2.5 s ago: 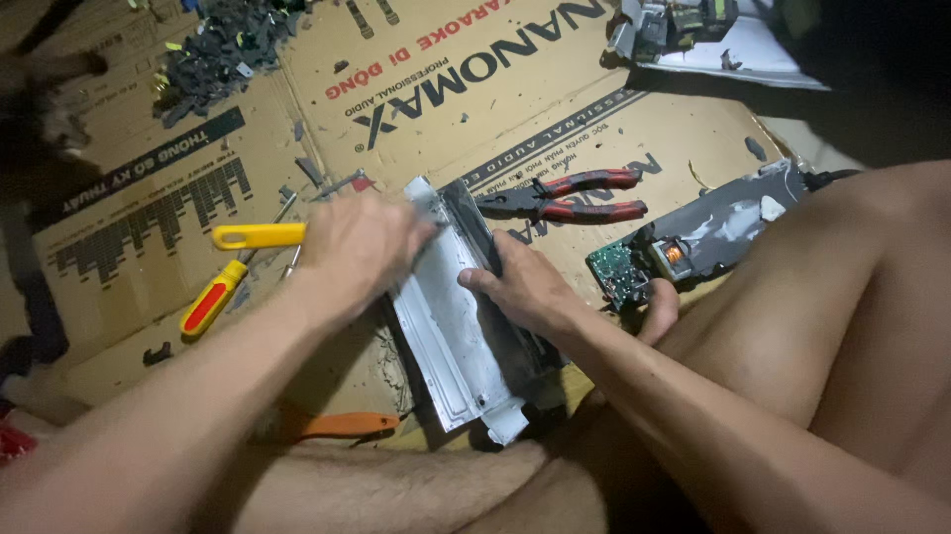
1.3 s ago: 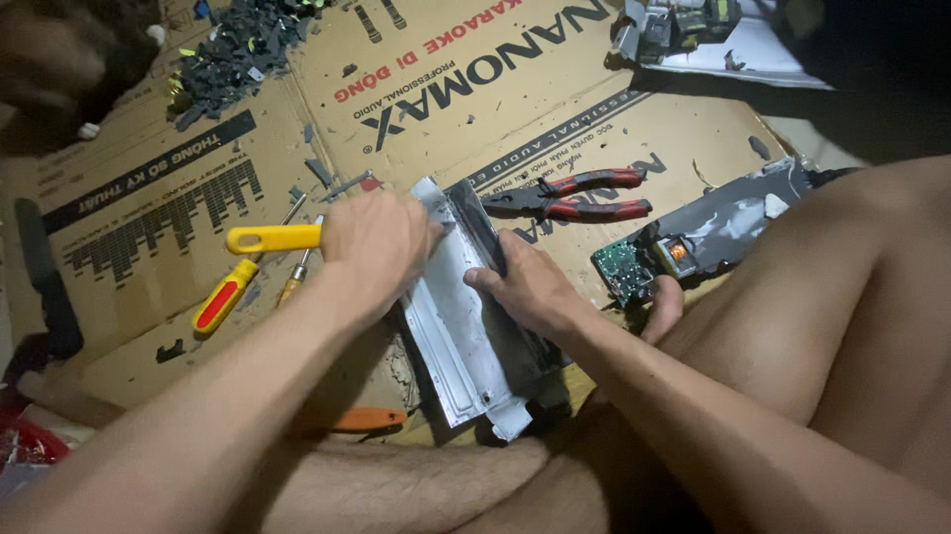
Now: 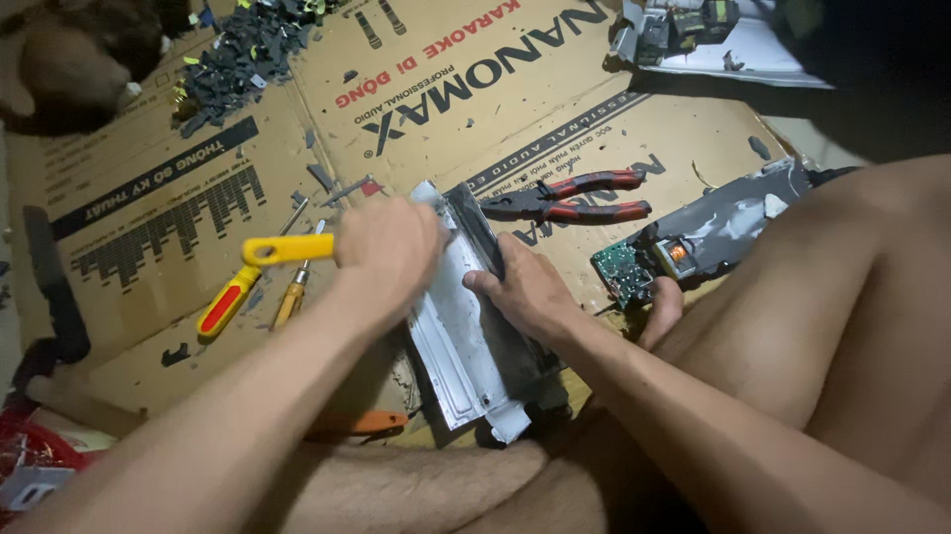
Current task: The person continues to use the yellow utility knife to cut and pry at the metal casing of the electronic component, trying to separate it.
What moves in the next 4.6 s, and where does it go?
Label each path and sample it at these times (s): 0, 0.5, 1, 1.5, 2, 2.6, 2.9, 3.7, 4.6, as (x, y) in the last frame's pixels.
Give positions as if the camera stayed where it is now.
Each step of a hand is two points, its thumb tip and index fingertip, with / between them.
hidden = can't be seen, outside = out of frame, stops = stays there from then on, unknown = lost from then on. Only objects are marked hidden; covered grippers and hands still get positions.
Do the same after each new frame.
yellow-handled flat blade tool: (319, 246) (328, 241) (319, 242) (319, 237) (317, 242) (312, 262) (301, 262) (304, 268) (299, 255)
left hand: (422, 232)/(412, 244) (424, 229)/(419, 249) (428, 245)/(409, 253) (436, 249)/(404, 255) (438, 249)/(408, 254) (438, 254)/(410, 271) (438, 249)/(407, 267) (436, 244)/(404, 267) (426, 225)/(402, 244)
right hand: (471, 275)/(492, 270) (471, 270)/(489, 264) (470, 274)/(489, 267) (470, 271)/(489, 262) (468, 276)/(489, 267) (459, 299)/(485, 270) (467, 291)/(488, 262) stops

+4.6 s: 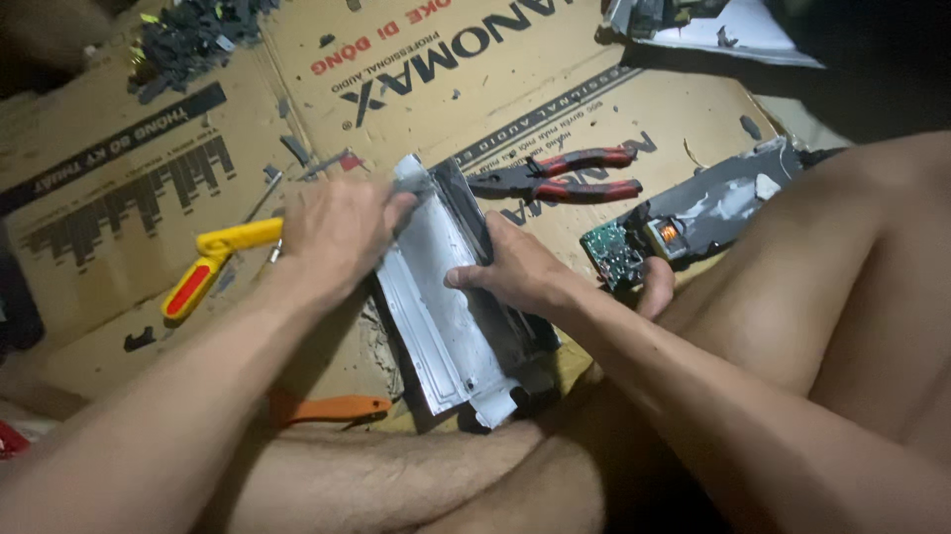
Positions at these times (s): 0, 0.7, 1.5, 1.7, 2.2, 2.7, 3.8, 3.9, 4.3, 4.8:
yellow-handled flat blade tool: (272, 231) (270, 237) (282, 262) (284, 252) (254, 235) (281, 239) (252, 258) (252, 264) (283, 274) (253, 269)
left hand: (410, 202)/(383, 222) (406, 199)/(372, 227) (418, 219)/(389, 255) (417, 206)/(387, 238) (398, 201)/(360, 235) (419, 217)/(388, 244) (395, 231)/(360, 249) (394, 231)/(365, 251) (416, 237)/(389, 259) (391, 222)/(363, 258)

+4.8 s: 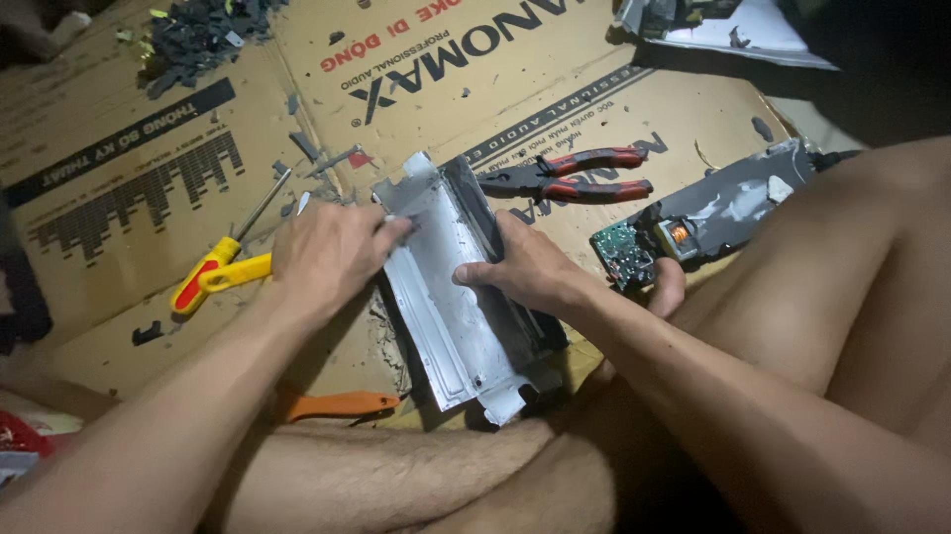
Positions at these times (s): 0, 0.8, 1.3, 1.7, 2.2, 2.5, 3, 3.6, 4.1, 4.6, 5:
silver metal casing: (465, 289) (466, 289) (466, 289) (459, 292) (435, 258) (431, 219) (429, 186) (410, 227) (448, 214) (460, 247) (490, 220)
yellow-handled flat blade tool: (263, 266) (287, 268) (293, 228) (285, 259) (234, 405) (260, 430) (247, 435) (228, 423) (231, 409) (333, 293) (285, 338)
small amber-handled flathead screwdriver: (302, 205) (302, 205) (302, 205) (302, 205) (302, 205) (302, 205) (302, 205) (302, 205) (302, 205) (302, 205) (271, 242)
left hand: (401, 220)/(373, 256) (414, 206)/(387, 234) (396, 205)/(380, 221) (400, 211)/(381, 232) (364, 276)/(359, 296) (382, 321)/(380, 332) (365, 353)/(367, 361) (328, 307)/(330, 312) (344, 308)/(347, 316) (310, 321)/(299, 316) (290, 285)/(292, 281)
right hand: (453, 268)/(478, 243) (456, 263)/(483, 239) (460, 265)/(482, 238) (456, 269)/(479, 241) (458, 237)/(474, 231) (460, 264)/(450, 265) (511, 222)/(504, 235) (477, 238)/(482, 184) (464, 302)/(532, 240) (508, 260)/(527, 245) (495, 273)/(513, 268)

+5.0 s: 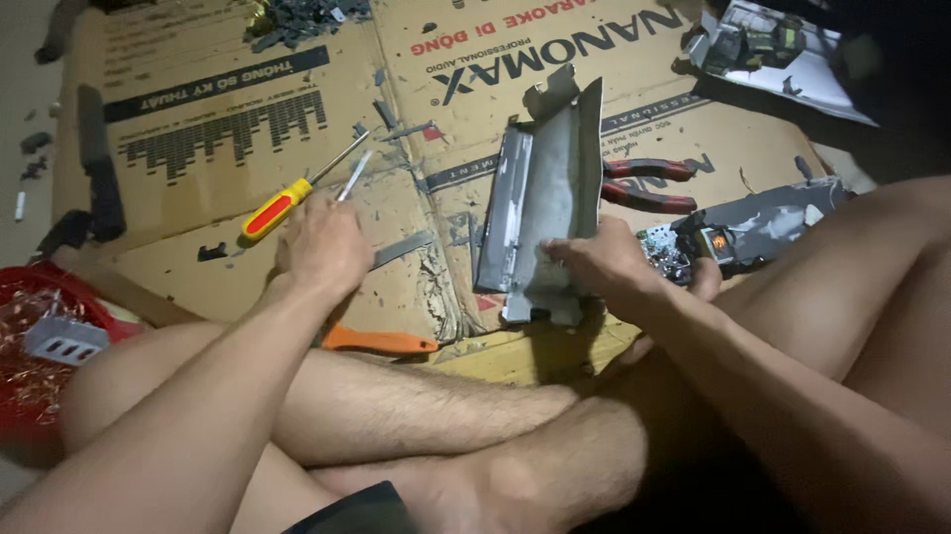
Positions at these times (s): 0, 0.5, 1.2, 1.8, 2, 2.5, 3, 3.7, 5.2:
silver metal casing: (544, 205) (541, 207) (510, 224) (529, 201) stops
small amber-handled flathead screwdriver: (348, 187) (455, 269) (446, 275) hidden hidden hidden hidden hidden (494, 204)
left hand: (354, 230)/(352, 230) (448, 292)/(443, 295) (444, 295)/(437, 306) (443, 316)/(459, 284) (436, 327)/(457, 293) (440, 320)/(460, 289) (451, 319)/(460, 275) (481, 284)/(484, 271) (519, 241)/(500, 235)
right hand: (541, 253)/(556, 254) (531, 256)/(548, 256) (504, 277)/(525, 274) (516, 242)/(542, 238) (512, 242)/(540, 241) (521, 246)/(551, 248) (505, 247)/(537, 244) (524, 251)/(549, 250) (514, 250)/(528, 262)

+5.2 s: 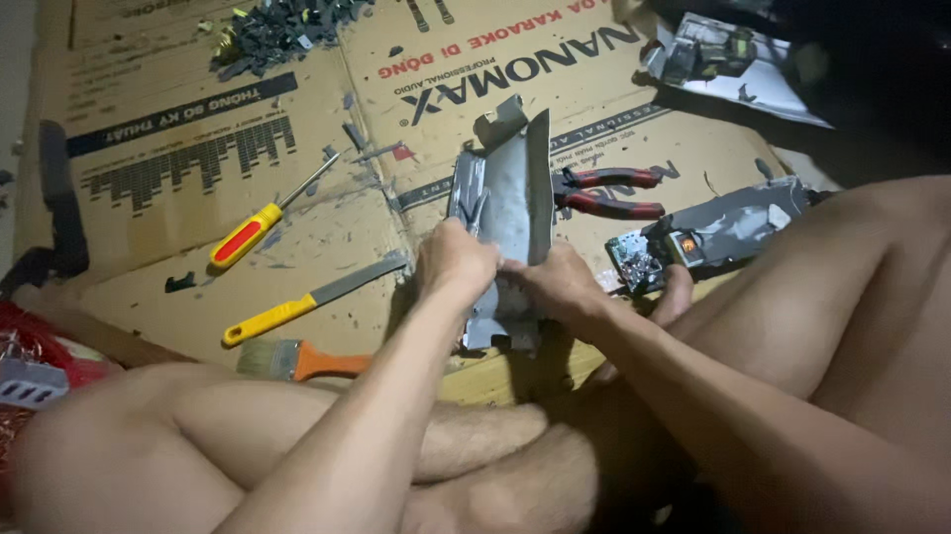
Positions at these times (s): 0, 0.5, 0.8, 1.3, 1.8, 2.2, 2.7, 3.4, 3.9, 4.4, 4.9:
silver metal casing: (504, 220) (491, 231) (502, 226) (501, 229) (501, 224) (504, 222) (490, 239) (501, 229) (501, 224) (500, 226) (508, 229)
small amber-handled flathead screwdriver: (467, 220) (313, 241) hidden hidden hidden hidden hidden hidden hidden hidden hidden
thin grey strip: (475, 208) (342, 229) (337, 281) stops
left hand: (494, 256)/(475, 250) (334, 251)/(335, 257) (417, 335)/(422, 318) (416, 347)/(428, 325) (420, 347)/(431, 319) (418, 359)/(426, 320) (419, 349)/(433, 319) (429, 366)/(429, 323) (422, 340)/(431, 314) (417, 344)/(425, 308) (438, 320)/(439, 291)
right hand: (488, 264)/(504, 276) (484, 279)/(513, 278) (497, 268)/(527, 271) (495, 271)/(527, 274) (496, 270)/(529, 267) (498, 270)/(526, 271) (469, 282)/(495, 289) (477, 268)/(515, 276) (502, 267)/(527, 270) (494, 268)/(520, 274) (497, 266)/(516, 273)

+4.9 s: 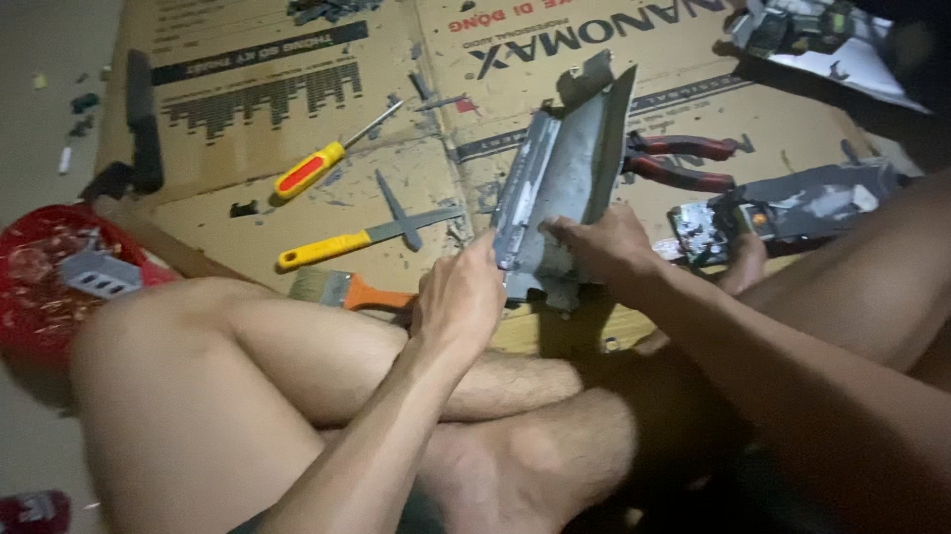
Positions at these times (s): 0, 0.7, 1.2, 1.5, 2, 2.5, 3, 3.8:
left hand: (489, 260)/(491, 236) (472, 273)/(476, 261) (475, 267)/(477, 249) (488, 280)/(486, 256) (480, 275)/(484, 254) (499, 269)/(502, 233) (492, 277)/(490, 246) (484, 273)/(488, 253)

